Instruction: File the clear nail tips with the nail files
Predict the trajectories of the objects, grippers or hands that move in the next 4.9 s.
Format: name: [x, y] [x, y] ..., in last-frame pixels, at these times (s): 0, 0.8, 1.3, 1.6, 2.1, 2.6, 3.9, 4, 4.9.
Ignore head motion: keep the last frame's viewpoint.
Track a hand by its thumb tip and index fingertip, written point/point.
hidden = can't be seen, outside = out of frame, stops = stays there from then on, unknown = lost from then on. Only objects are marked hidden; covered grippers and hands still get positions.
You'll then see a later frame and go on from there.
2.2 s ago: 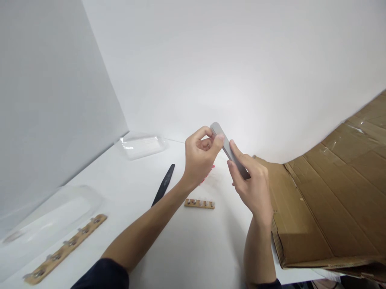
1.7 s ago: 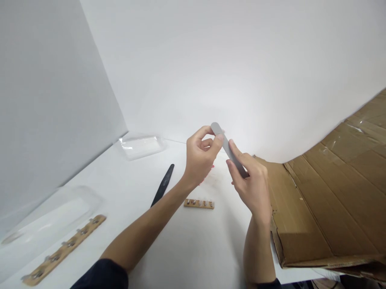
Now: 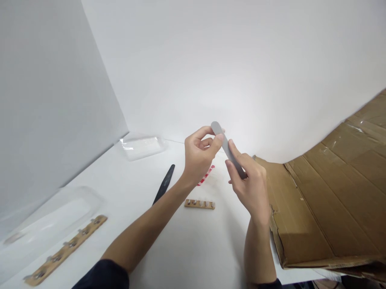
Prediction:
left hand: [224, 135]/[222, 138] [222, 134]/[220, 139] [224, 134]/[218, 139] [224, 135]/[217, 139] [223, 135]/[218, 140] [224, 135]/[215, 144] [230, 135]/[220, 141] [231, 136]/[223, 142] [228, 134]/[219, 135]

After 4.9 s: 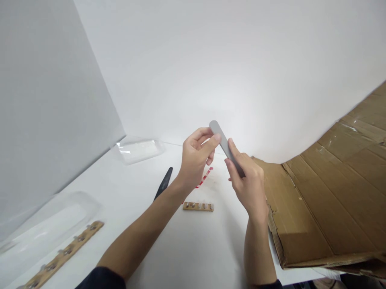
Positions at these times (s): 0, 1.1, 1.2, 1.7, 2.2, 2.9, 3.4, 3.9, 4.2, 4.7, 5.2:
left hand: [226, 135]/[218, 136] [221, 139]/[211, 139] [221, 140]/[212, 139] [220, 139]/[213, 143] [223, 138]/[212, 142] [229, 138]/[213, 145] [227, 137]/[213, 142] [226, 137]/[217, 143] [227, 137]/[217, 147] [228, 138]/[217, 145] [224, 138]/[223, 141]
right hand: [229, 161]/[228, 137] [226, 163]/[221, 142] [226, 163]/[221, 143] [228, 163]/[222, 143] [227, 163]/[222, 142] [229, 163]/[226, 141] [228, 162]/[224, 139] [229, 162]/[225, 141] [228, 164]/[225, 140] [230, 162]/[228, 139] [233, 160]/[234, 138]

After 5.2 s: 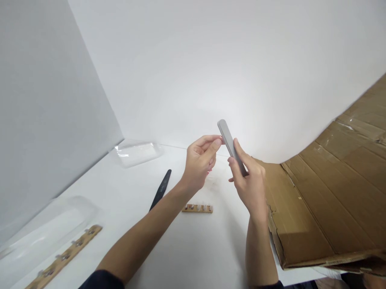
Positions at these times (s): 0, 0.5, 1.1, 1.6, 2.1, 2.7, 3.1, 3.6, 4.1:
grey nail buffer file: [232, 148] [232, 148] [227, 151] [227, 150] [226, 150] [227, 150] [223, 150] stops
left hand: [224, 139]/[222, 141] [218, 133]/[220, 137] [228, 141]/[220, 139] [227, 140]/[220, 141] [228, 140]/[219, 140] [227, 138]/[221, 146] [228, 141]/[217, 141] [229, 140]/[214, 149] [229, 141]/[219, 143]
right hand: [233, 160]/[233, 139] [233, 161]/[234, 139] [231, 161]/[226, 141] [231, 160]/[226, 141] [230, 161]/[226, 141] [231, 161]/[226, 142] [228, 161]/[223, 141] stops

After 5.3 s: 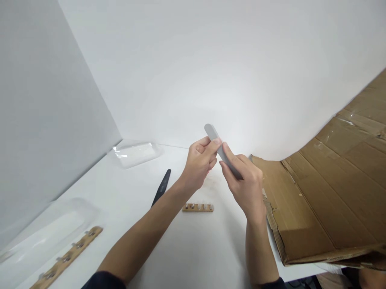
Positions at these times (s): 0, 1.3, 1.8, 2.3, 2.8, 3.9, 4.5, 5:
grey nail buffer file: [223, 152] [222, 151] [223, 150] [222, 150] [228, 146] [228, 143] stops
left hand: [224, 137]/[217, 151] [223, 135]/[213, 144] [221, 135]/[213, 149] [223, 140]/[216, 149] [220, 135]/[219, 145] [220, 140]/[219, 137] [212, 139]/[221, 140] [219, 139]/[214, 154]
right hand: [226, 162]/[220, 142] [225, 162]/[223, 143] [225, 162]/[223, 142] [223, 162]/[222, 142] [227, 159]/[229, 139] [229, 155]/[228, 138] [231, 156]/[233, 138] [230, 156]/[232, 138]

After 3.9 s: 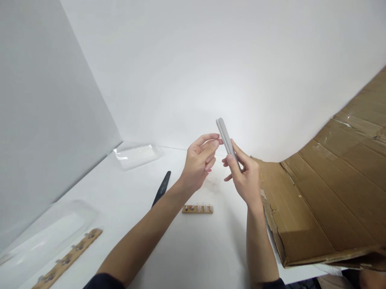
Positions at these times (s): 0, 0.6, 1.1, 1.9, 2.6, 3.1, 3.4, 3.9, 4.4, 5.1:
left hand: [220, 141]/[219, 139] [213, 140]/[221, 141] [220, 140]/[214, 155] [219, 141]/[217, 152] [224, 144]/[217, 142] [215, 138]/[219, 141] [218, 138]/[219, 141] [220, 140]/[220, 143] [221, 141]/[214, 140] [222, 140]/[212, 142]
right hand: [229, 156]/[228, 139] [231, 156]/[232, 139] [230, 157]/[232, 139] [230, 156]/[230, 140] [229, 157]/[230, 140] [229, 158]/[229, 140] [229, 157]/[230, 140] [230, 157]/[230, 140] [229, 158]/[229, 140] [236, 162]/[232, 140]

